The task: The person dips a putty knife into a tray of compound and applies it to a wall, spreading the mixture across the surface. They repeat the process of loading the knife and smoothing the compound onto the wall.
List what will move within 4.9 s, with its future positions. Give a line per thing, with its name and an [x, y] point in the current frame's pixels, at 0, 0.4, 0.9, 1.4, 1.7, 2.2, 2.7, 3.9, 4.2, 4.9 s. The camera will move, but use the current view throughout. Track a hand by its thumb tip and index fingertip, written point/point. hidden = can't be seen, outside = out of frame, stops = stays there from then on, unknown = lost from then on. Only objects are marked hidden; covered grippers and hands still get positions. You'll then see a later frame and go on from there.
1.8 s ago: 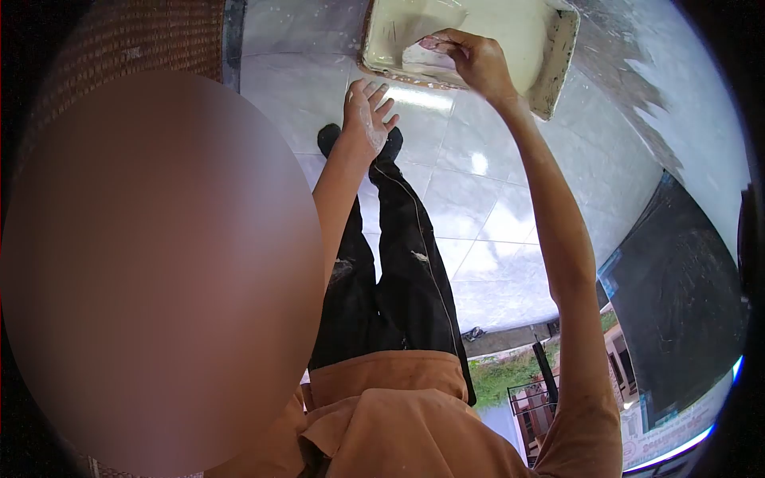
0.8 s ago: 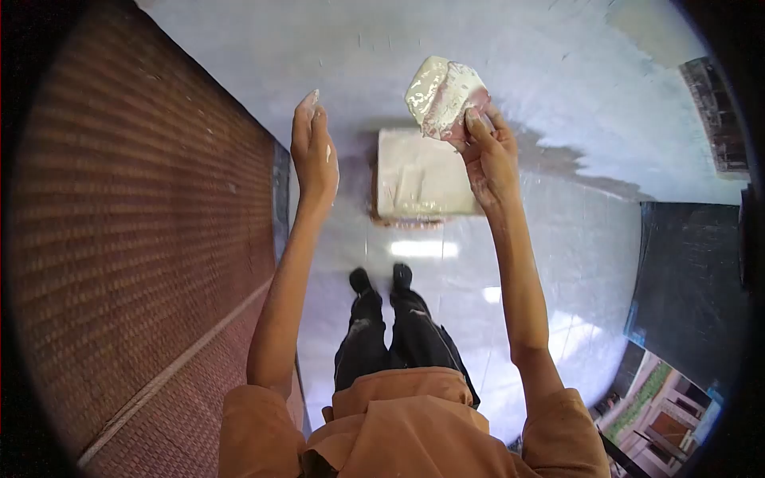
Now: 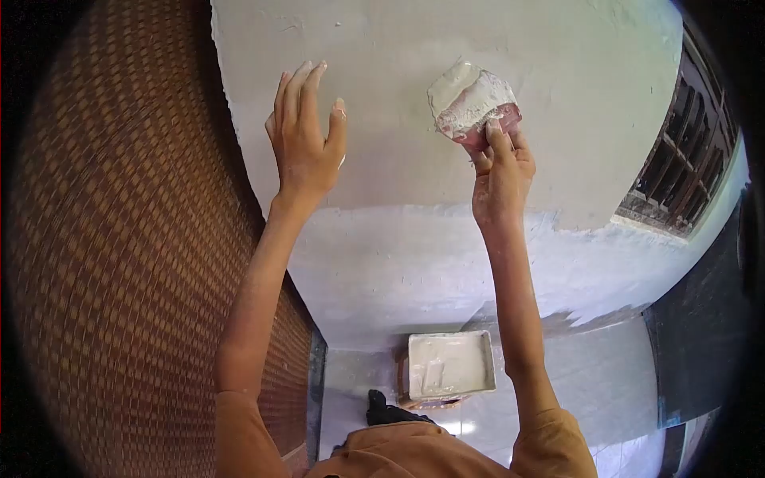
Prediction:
red plastic putty knife: [475, 105] [439, 56] [423, 95] [434, 63] [474, 47] [441, 52] [510, 51] [513, 62] [443, 55] [436, 44]
left hand: [339, 107]/[324, 68] [344, 85]/[333, 50] [353, 84]/[346, 48] [358, 77]/[352, 41] [355, 74]/[348, 37] [352, 67]/[344, 30] [354, 67]/[346, 30] [358, 63]/[352, 27] [364, 61]/[357, 26] [359, 60]/[351, 24]
right hand: [494, 122]/[495, 109] [446, 97]/[432, 67] [422, 132]/[404, 109] [468, 62]/[472, 48] [503, 47]/[509, 36] [472, 50]/[481, 39] [538, 56]/[542, 45] [536, 65]/[542, 60] [475, 52]/[481, 42] [470, 40]/[477, 29]

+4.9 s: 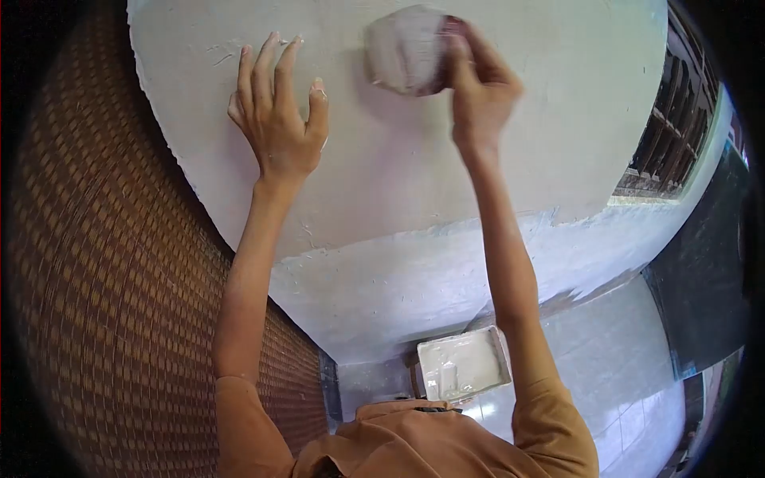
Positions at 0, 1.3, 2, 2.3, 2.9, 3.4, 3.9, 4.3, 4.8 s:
red plastic putty knife: [414, 50] [449, 54] [390, 36] [550, 50] [413, 42] [414, 56] [445, 60] [407, 57] [474, 44]
left hand: [319, 84]/[300, 41] [323, 87]/[308, 43] [323, 85]/[304, 41] [292, 87]/[273, 46] [304, 83]/[284, 38] [310, 85]/[294, 38] [321, 87]/[305, 40] [321, 88]/[303, 44] [316, 93]/[298, 49]
right hand: [457, 41]/[463, 25] [488, 56]/[494, 44] [437, 23]/[437, 10] [576, 62]/[584, 50] [463, 29]/[468, 14] [451, 49]/[461, 32] [482, 61]/[491, 49] [452, 50]/[457, 38] [508, 46]/[506, 38]

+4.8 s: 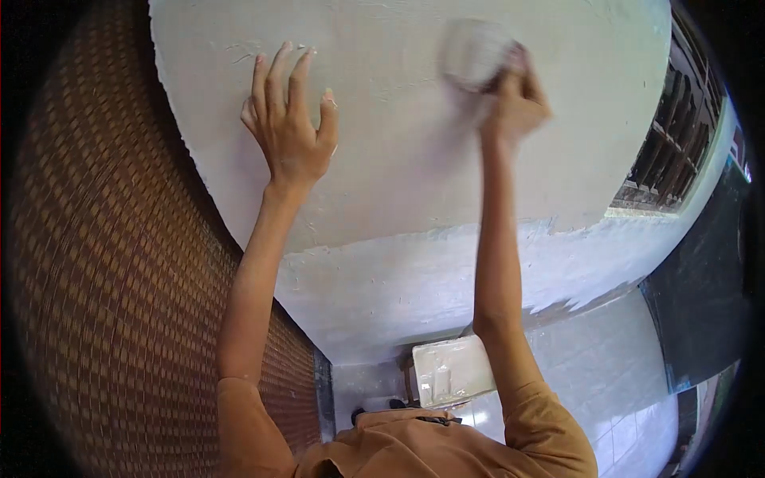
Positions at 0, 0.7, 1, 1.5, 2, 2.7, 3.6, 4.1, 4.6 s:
red plastic putty knife: [478, 55] [433, 72] [506, 90] [468, 313] [450, 391] [437, 398] [448, 385] [471, 350] [531, 268]
left hand: [328, 96]/[313, 53] [342, 92]/[326, 52] [354, 110]/[338, 68] [386, 336]/[366, 316] [417, 410]/[409, 408] [427, 408]/[426, 409] [425, 412]/[426, 413] [427, 382]/[422, 374] [444, 306]/[430, 272]
right hand: [511, 59]/[509, 50] [475, 72]/[482, 58] [538, 93]/[542, 84] [488, 309]/[489, 296] [456, 386]/[453, 382] [443, 395]/[438, 393] [451, 375]/[449, 374] [481, 354]/[476, 344] [543, 293]/[541, 268]

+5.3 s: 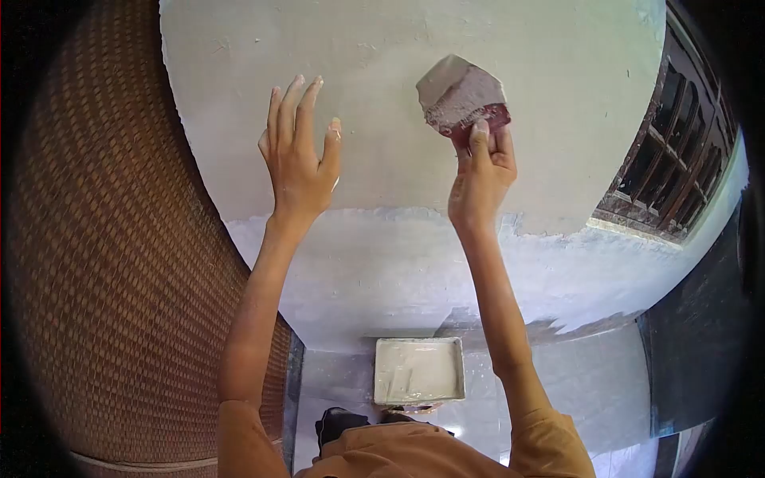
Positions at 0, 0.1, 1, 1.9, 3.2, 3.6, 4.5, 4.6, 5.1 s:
red plastic putty knife: [463, 98] [447, 88] [387, 120] [476, 66] [390, 52] [400, 68] [445, 83] [501, 92] [441, 55]
left hand: [335, 127]/[320, 83] [334, 119]/[319, 78] [308, 115]/[297, 79] [317, 107]/[308, 68] [329, 96]/[322, 59] [335, 97]/[328, 58] [335, 97]/[329, 58] [328, 100]/[322, 61] [323, 94]/[314, 56]
right hand: [481, 124]/[481, 105] [460, 116]/[466, 96] [389, 160]/[373, 139] [502, 64]/[510, 50] [425, 47]/[440, 33] [431, 66]/[448, 53] [477, 87]/[489, 78] [517, 96]/[531, 88] [471, 56]/[487, 43]

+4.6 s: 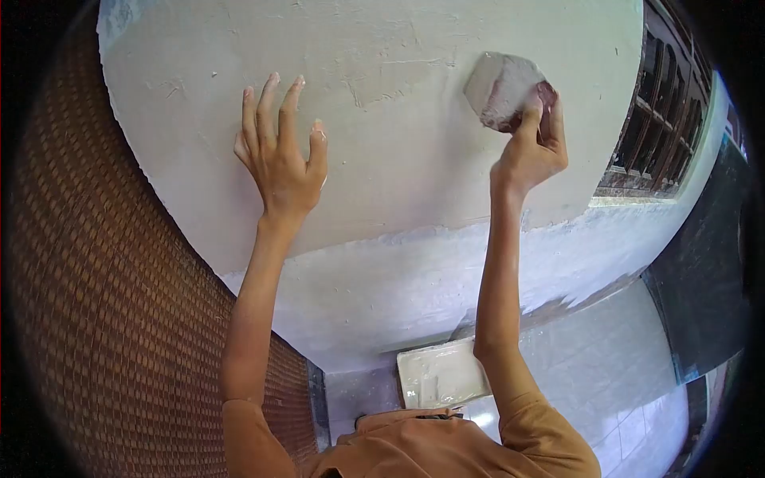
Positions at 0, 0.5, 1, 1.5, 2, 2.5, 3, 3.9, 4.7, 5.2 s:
red plastic putty knife: [508, 92] [439, 58] [411, 55] [490, 32] [512, 46] [449, 75] [423, 42] [482, 81] [475, 101] [448, 102]
left hand: [316, 127]/[302, 82] [309, 121]/[292, 77] [320, 115]/[304, 70] [319, 121]/[304, 74] [311, 120]/[292, 75] [302, 128]/[284, 86] [309, 116]/[293, 74] [316, 120]/[302, 76] [318, 126]/[302, 84] [317, 124]/[302, 83]
right hand: [527, 96]/[538, 84] [476, 56]/[489, 39] [448, 46]/[460, 30] [517, 33]/[525, 22] [541, 53]/[549, 37] [484, 74]/[495, 58] [463, 36]/[475, 21] [508, 84]/[516, 71] [500, 103]/[510, 89] [480, 105]/[489, 87]

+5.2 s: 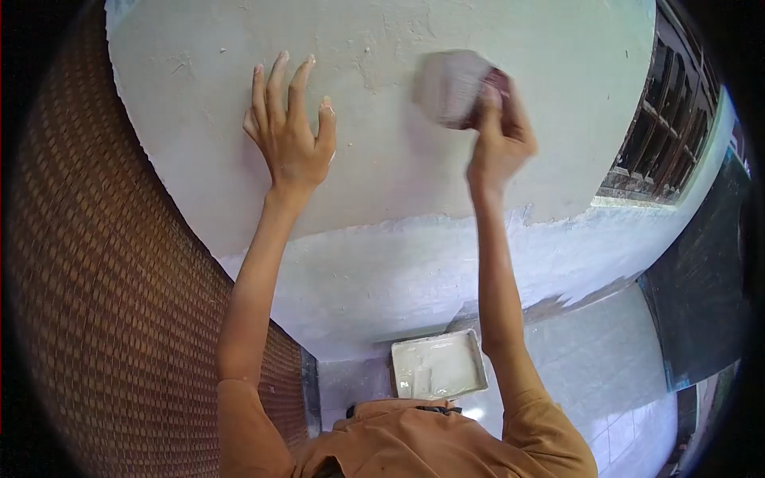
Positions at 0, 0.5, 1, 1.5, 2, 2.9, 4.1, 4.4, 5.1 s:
red plastic putty knife: [459, 88] [424, 62] [470, 57] [522, 39] [452, 45] [440, 345] [413, 399] [413, 399] [436, 376]
left hand: [325, 103]/[313, 60] [334, 99]/[320, 55] [336, 88]/[323, 41] [340, 85]/[329, 38] [341, 94]/[330, 49] [377, 372]/[364, 362] [398, 406]/[407, 408] [398, 405]/[407, 408] [378, 413]/[379, 415]
right hand: [491, 93]/[501, 77] [459, 60]/[465, 45] [495, 61]/[506, 48] [548, 47]/[555, 34] [489, 48]/[497, 33] [450, 338]/[450, 329] [422, 398]/[414, 394] [421, 396]/[413, 394] [442, 371]/[439, 365]

